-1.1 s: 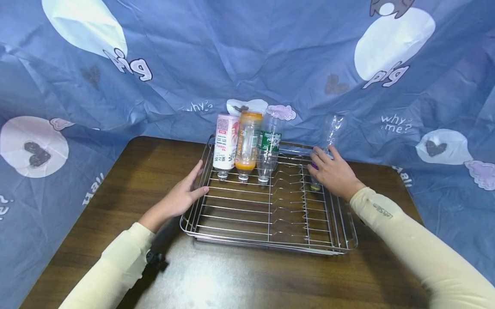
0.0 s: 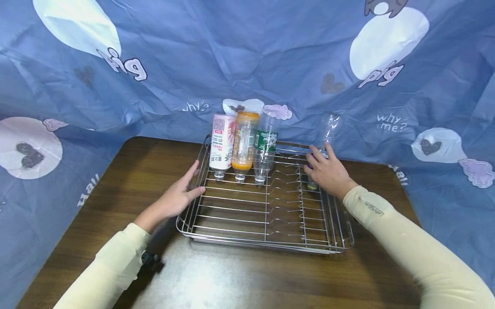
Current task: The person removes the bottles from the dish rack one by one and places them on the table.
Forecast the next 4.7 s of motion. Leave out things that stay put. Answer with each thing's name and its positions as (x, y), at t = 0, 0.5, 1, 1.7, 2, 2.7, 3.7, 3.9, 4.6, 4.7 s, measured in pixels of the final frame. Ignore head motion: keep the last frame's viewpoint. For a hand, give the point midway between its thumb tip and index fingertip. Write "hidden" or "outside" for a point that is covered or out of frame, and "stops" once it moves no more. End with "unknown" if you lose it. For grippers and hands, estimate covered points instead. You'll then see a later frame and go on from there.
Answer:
clear plastic bottle with purple label: (324, 149) (324, 149) (327, 149) (326, 152) (326, 154) (330, 156) (327, 156) (327, 158) (323, 159) (322, 158)

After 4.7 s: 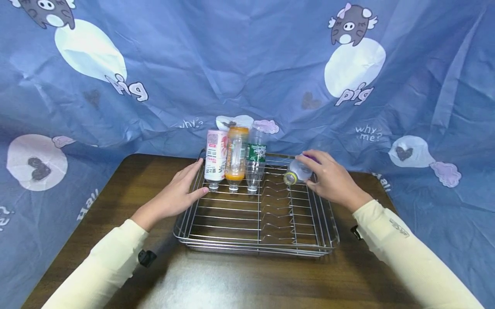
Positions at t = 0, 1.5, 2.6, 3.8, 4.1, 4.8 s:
clear plastic bottle with purple label: (306, 165) (304, 161) (301, 160) (292, 165) (290, 166) (285, 169)
right hand: (296, 169) (299, 161) (302, 155) (298, 160) (298, 161) (293, 163)

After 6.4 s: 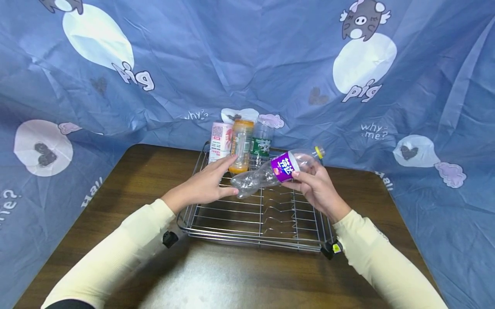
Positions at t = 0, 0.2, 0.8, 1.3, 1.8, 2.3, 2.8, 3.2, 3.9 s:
clear plastic bottle with purple label: (278, 170) (277, 171) (276, 173) (275, 174) (273, 174) (271, 174) (269, 176) stops
right hand: (290, 165) (289, 166) (287, 168) (286, 169) (282, 171) (281, 172) (279, 174) stops

